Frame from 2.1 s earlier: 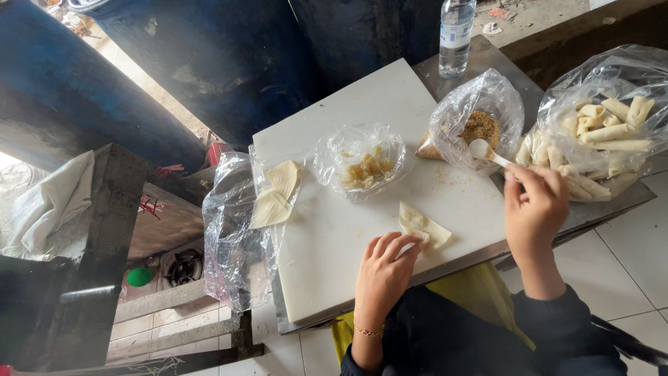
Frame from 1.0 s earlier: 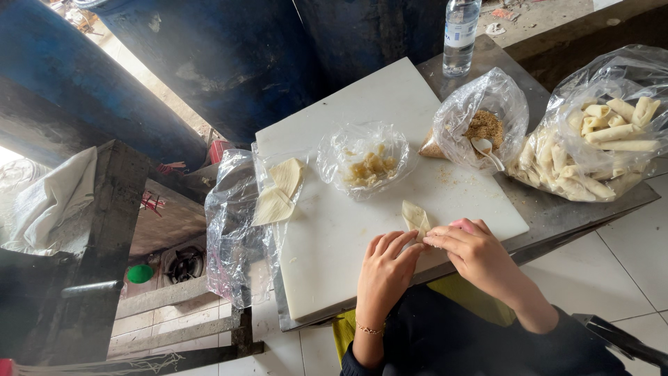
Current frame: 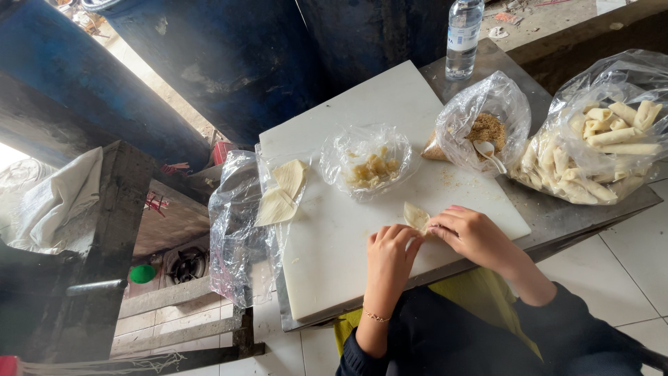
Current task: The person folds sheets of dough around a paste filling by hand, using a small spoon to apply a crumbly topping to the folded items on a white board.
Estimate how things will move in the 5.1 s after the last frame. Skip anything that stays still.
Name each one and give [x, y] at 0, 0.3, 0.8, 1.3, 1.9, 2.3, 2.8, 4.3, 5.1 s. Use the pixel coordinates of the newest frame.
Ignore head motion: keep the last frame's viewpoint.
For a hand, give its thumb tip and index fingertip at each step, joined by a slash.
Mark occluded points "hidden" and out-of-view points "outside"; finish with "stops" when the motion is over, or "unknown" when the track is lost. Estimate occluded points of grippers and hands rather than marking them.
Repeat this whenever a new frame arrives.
filled dough roll: [417, 221] [415, 217] [411, 213] [412, 214] [409, 212] [406, 213] stops
left hand: [421, 239]/[420, 235] [416, 223]/[412, 227] [414, 223]/[412, 221] [416, 228]/[415, 227] [413, 225]/[412, 223] [411, 226]/[407, 223] [407, 224]/[403, 220] [401, 224]/[398, 211] [403, 225]/[401, 206]
right hand: [433, 230]/[432, 225] [426, 218]/[426, 214] [416, 214]/[421, 211] [428, 227]/[423, 217] [421, 223]/[418, 214] [422, 220]/[411, 216] [418, 220]/[408, 215] [412, 219]/[403, 207] [413, 208]/[404, 202]

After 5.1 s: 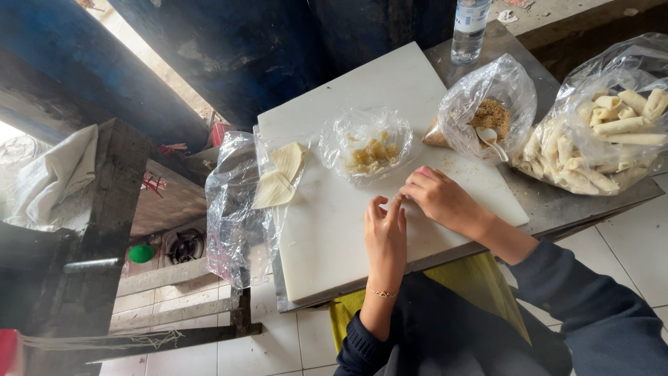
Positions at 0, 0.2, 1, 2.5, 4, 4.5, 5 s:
stack of dough sheets: [272, 191] [272, 191] [272, 191] [272, 191] hidden hidden [267, 163]
left hand: [402, 213]/[400, 194] [402, 213]/[400, 195] [401, 211]/[394, 192] [247, 282]/[247, 280] [281, 184]/[279, 181] [273, 171]/[280, 178] [256, 167]/[261, 171]

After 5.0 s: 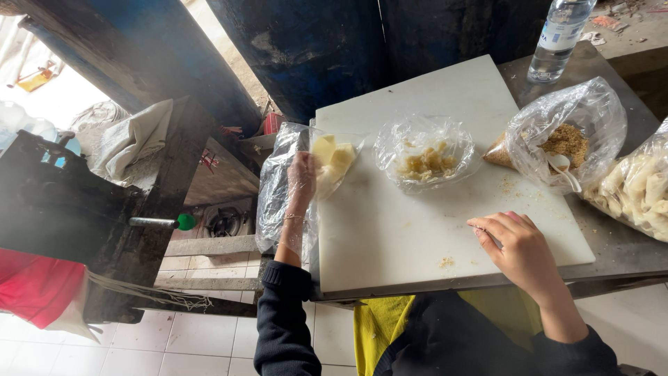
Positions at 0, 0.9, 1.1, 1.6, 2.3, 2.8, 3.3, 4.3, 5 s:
stack of dough sheets: [324, 151] [227, 286] [297, 294] [386, 234] [388, 217] stops
thin triangular dough sheet: hidden hidden hidden hidden [395, 245] [418, 223] [434, 243] [497, 184] [491, 152]
left hand: [311, 154]/[314, 159] [225, 269]/[231, 280] [294, 264]/[298, 273] [373, 203]/[388, 188] [380, 237]/[387, 210] [416, 248]/[417, 216] [422, 256]/[427, 238] [415, 244]/[413, 227] [415, 246]/[416, 232]
right hand: [478, 233]/[473, 223] [477, 233]/[472, 223] [475, 233]/[470, 223] [476, 234]/[472, 224] [440, 272]/[436, 250] [440, 254]/[442, 226] [450, 260]/[452, 249] [514, 201]/[511, 179] [511, 164]/[520, 169]

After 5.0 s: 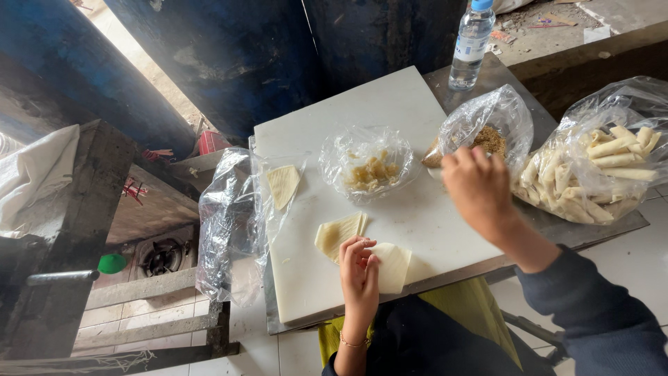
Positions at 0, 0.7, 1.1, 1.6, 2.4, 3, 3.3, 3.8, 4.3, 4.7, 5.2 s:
thin triangular dough sheet: [434, 167] [446, 194] stops
thin triangular dough sheet: [392, 267] [392, 267] [395, 277] [473, 175] [457, 220] [456, 215] [458, 211] [450, 213] stops
left hand: [374, 257]/[373, 243] [375, 257]/[375, 245] [376, 262]/[381, 252] [386, 259]/[387, 247] [439, 234]/[434, 222] [431, 221]/[430, 214] [426, 219]/[430, 217] [417, 222]/[418, 219] [412, 220]/[414, 218] [364, 253]/[353, 233] [339, 269]/[336, 256]
right hand: [449, 167]/[457, 170] [416, 218]/[430, 203] [406, 277]/[408, 259] [480, 195]/[478, 185] [452, 229]/[460, 210] [465, 241]/[463, 227] [463, 232]/[466, 227] [448, 236]/[454, 230] [446, 243]/[448, 233] [460, 256]/[453, 237] [457, 257]/[451, 246]

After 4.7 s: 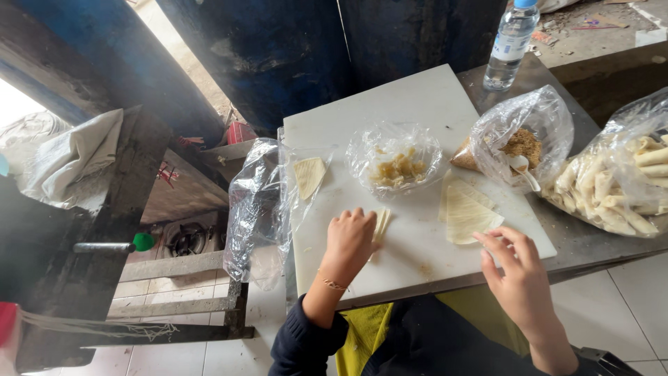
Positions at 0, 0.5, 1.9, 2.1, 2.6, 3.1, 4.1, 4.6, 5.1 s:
thin triangular dough sheet: hidden hidden [362, 220] [371, 217] [458, 271] [478, 233] [482, 238] stops
left hand: [382, 244]/[373, 224] [356, 258]/[355, 246] [358, 230]/[354, 228] [370, 227]/[365, 223] [445, 277]/[454, 257] [465, 243]/[468, 230] [468, 266]/[485, 241] [397, 175]/[398, 167] [379, 163]/[382, 150]
right hand: [483, 253]/[476, 234] [479, 255]/[474, 243] [476, 256]/[470, 246] [473, 260]/[470, 246] [477, 269]/[470, 253] [495, 231]/[488, 216] [533, 215]/[517, 205] [434, 162]/[412, 161] [423, 160]/[407, 158]

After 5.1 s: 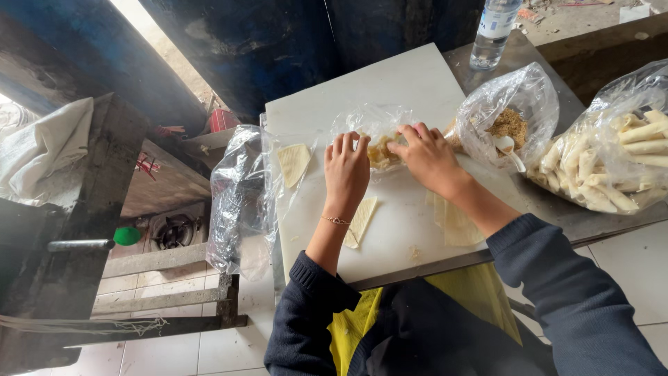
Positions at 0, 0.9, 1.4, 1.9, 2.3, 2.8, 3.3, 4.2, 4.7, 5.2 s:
small lump of yellow paste: hidden hidden hidden hidden [402, 152] [433, 147] [454, 200] [463, 193] [468, 205] [461, 194]
left hand: [362, 153]/[365, 139] [352, 163]/[354, 140] [354, 170]/[357, 143] [355, 169]/[357, 142] [354, 170]/[357, 143] [358, 172]/[361, 143] [462, 233]/[442, 196] [461, 230]/[434, 197] [460, 229]/[437, 197] [462, 230]/[441, 196]
right hand: [407, 149]/[392, 147] [413, 149]/[395, 150] [418, 148]/[403, 150] [402, 161]/[405, 150] [402, 157]/[407, 151] [435, 159]/[433, 142] [458, 209]/[455, 190] [503, 208]/[468, 184] [509, 213]/[475, 197] [503, 201]/[467, 185]

